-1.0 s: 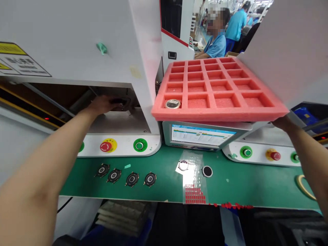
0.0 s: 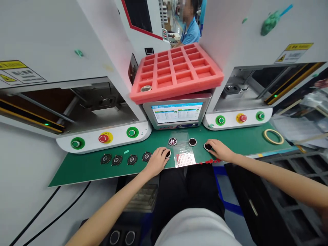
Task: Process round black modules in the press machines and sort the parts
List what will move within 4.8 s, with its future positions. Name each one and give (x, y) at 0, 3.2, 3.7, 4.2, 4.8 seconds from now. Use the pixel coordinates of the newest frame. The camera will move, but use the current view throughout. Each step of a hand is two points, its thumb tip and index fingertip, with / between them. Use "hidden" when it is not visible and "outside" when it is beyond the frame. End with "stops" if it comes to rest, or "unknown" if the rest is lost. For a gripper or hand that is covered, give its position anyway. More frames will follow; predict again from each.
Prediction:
round black smartwatch module: (168, 154) (165, 153) (165, 153) (167, 155) (178, 178)
right hand: (208, 149)/(205, 145) (227, 79)/(229, 76) (182, 136)/(185, 132) (177, 133)/(180, 129) (186, 181)/(190, 178)

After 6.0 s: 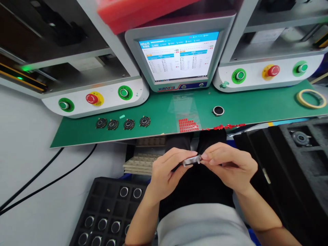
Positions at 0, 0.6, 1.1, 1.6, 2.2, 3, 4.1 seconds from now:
round black smartwatch module: (192, 161) (168, 134) (191, 142) (224, 168) (310, 155) (314, 159) (314, 159)
round black smartwatch module: (218, 111) (218, 111) (218, 111) (218, 111) (218, 111) (215, 110) (195, 170)
left hand: (190, 163)/(197, 155) (172, 140)/(174, 131) (190, 150)/(193, 139) unknown
right hand: (203, 163)/(209, 166) (190, 175)/(196, 175) (185, 183)/(184, 158) (225, 175)/(222, 159) (321, 162)/(317, 157) (210, 115)/(215, 106) (205, 170)/(209, 173)

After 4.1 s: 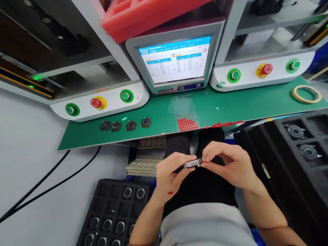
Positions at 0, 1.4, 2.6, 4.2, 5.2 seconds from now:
round black smartwatch module: (193, 163) (174, 148) (209, 164) hidden hidden
left hand: (193, 166)/(197, 158) (178, 150)/(180, 144) (210, 163)/(205, 160) (172, 149)/(178, 161) (100, 207)/(99, 210)
right hand: (203, 163)/(205, 164) (202, 167)/(214, 180) (216, 169)/(212, 157) (184, 176)/(186, 180) unknown

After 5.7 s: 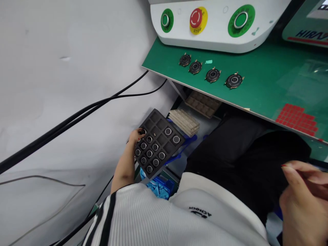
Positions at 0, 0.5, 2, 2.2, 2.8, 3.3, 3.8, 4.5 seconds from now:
round black smartwatch module: (142, 132) (138, 127) (266, 184) (266, 184) (285, 177) (285, 184) (311, 206) (317, 210)
left hand: (145, 132)/(143, 130) (146, 124)/(142, 121) (259, 188)/(302, 191) (261, 188)/(314, 195) (280, 174)/(301, 189) (290, 190)/(291, 193) (318, 217)/outside (308, 209)/outside
right hand: (281, 174)/(311, 181) (281, 172)/(310, 187) (282, 200)/(305, 200) (280, 200)/(296, 187) (278, 178)/(292, 171) (304, 203)/(313, 186) (311, 206)/(325, 203) outside

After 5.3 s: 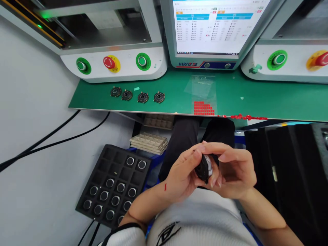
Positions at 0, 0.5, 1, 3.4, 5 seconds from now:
round black smartwatch module: hidden hidden outside (323, 25) hidden
round black smartwatch module: (204, 167) (201, 159) (191, 140) (227, 90) hidden
left hand: (201, 148)/(208, 168) (199, 146)/(206, 158) (189, 129)/(197, 145) (207, 122)/(211, 128) unknown
right hand: (197, 184)/(222, 161) (198, 176)/(217, 160) (186, 158)/(205, 140) (304, 28)/(324, 9) outside

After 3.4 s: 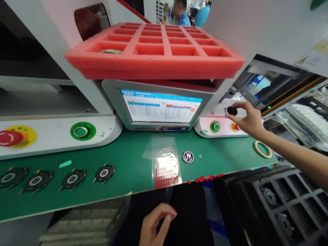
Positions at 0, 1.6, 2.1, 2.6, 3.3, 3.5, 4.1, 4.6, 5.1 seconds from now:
round black smartwatch module: (232, 111) hidden hidden (147, 214) (144, 222) (143, 224) outside hidden hidden
right hand: (225, 116)/(230, 108) (227, 86)/(228, 86) (226, 86)/(227, 86) (217, 93)/(219, 94) (190, 114)/(194, 126) (193, 113)/(195, 126) (114, 238)/outside unknown

